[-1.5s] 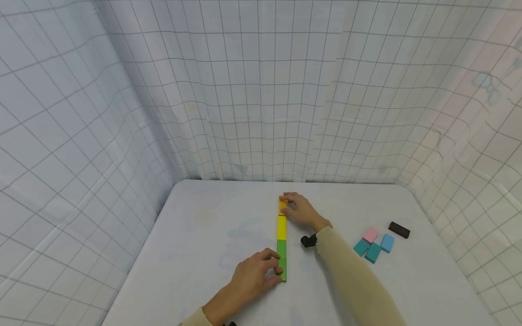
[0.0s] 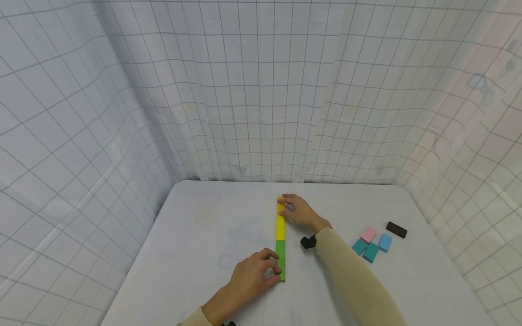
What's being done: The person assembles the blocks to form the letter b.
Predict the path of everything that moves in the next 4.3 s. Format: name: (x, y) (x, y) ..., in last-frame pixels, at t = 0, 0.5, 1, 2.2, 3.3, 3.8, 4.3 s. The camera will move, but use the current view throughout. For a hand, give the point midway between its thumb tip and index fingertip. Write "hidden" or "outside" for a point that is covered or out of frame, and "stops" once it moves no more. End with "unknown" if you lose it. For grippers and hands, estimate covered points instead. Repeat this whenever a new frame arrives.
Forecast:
right hand: (271, 207) (272, 207) (276, 209) (291, 223) (326, 230) (336, 236) (343, 249)

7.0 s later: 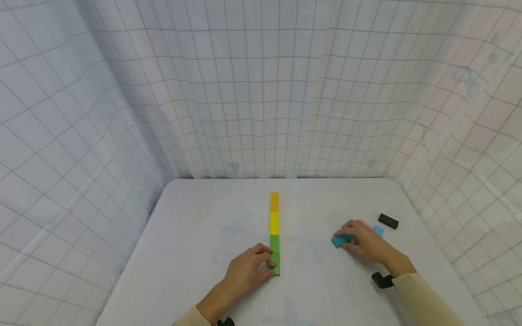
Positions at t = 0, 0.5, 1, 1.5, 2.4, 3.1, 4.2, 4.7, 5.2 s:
teal block: (341, 240) (327, 235) (309, 229) (297, 225) (289, 221) stops
right hand: (329, 241) (314, 237) (297, 231) (286, 227) (278, 223) stops

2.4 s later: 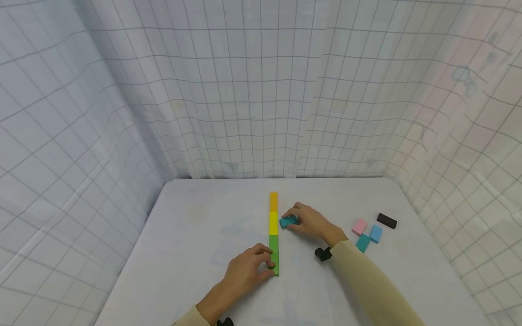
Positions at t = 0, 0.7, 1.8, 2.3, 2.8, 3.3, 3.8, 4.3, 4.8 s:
right hand: (277, 223) (275, 224) (276, 224) (276, 224) (276, 224) (276, 224) (279, 224) (290, 223) (306, 226)

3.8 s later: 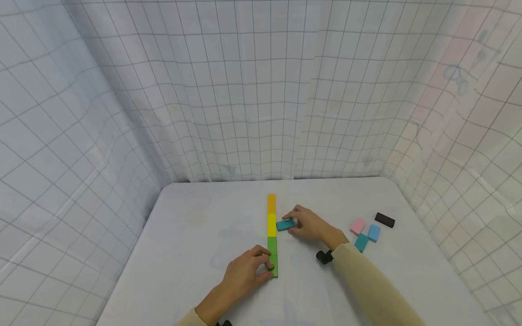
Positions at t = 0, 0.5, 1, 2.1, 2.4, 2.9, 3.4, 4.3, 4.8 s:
pink block: (358, 226) (358, 226) (358, 226) (358, 226) (358, 226) (356, 227) (350, 227) (339, 225) (331, 223)
right hand: (277, 225) (288, 225) (304, 226) (334, 223) (341, 225) (341, 228) (338, 227) (329, 225) (321, 224)

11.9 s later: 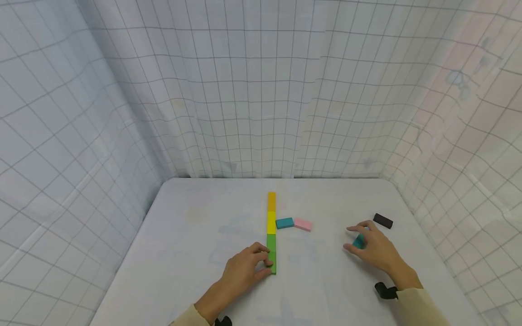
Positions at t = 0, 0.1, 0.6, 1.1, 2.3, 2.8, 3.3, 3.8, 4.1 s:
teal block: (359, 242) (359, 242) (359, 244) (358, 244) (350, 243) (346, 241) (336, 240) (328, 241) (322, 240)
right hand: (336, 238) (338, 239) (342, 245) (342, 246) (333, 242) (330, 240) (320, 240) (313, 241) (307, 241)

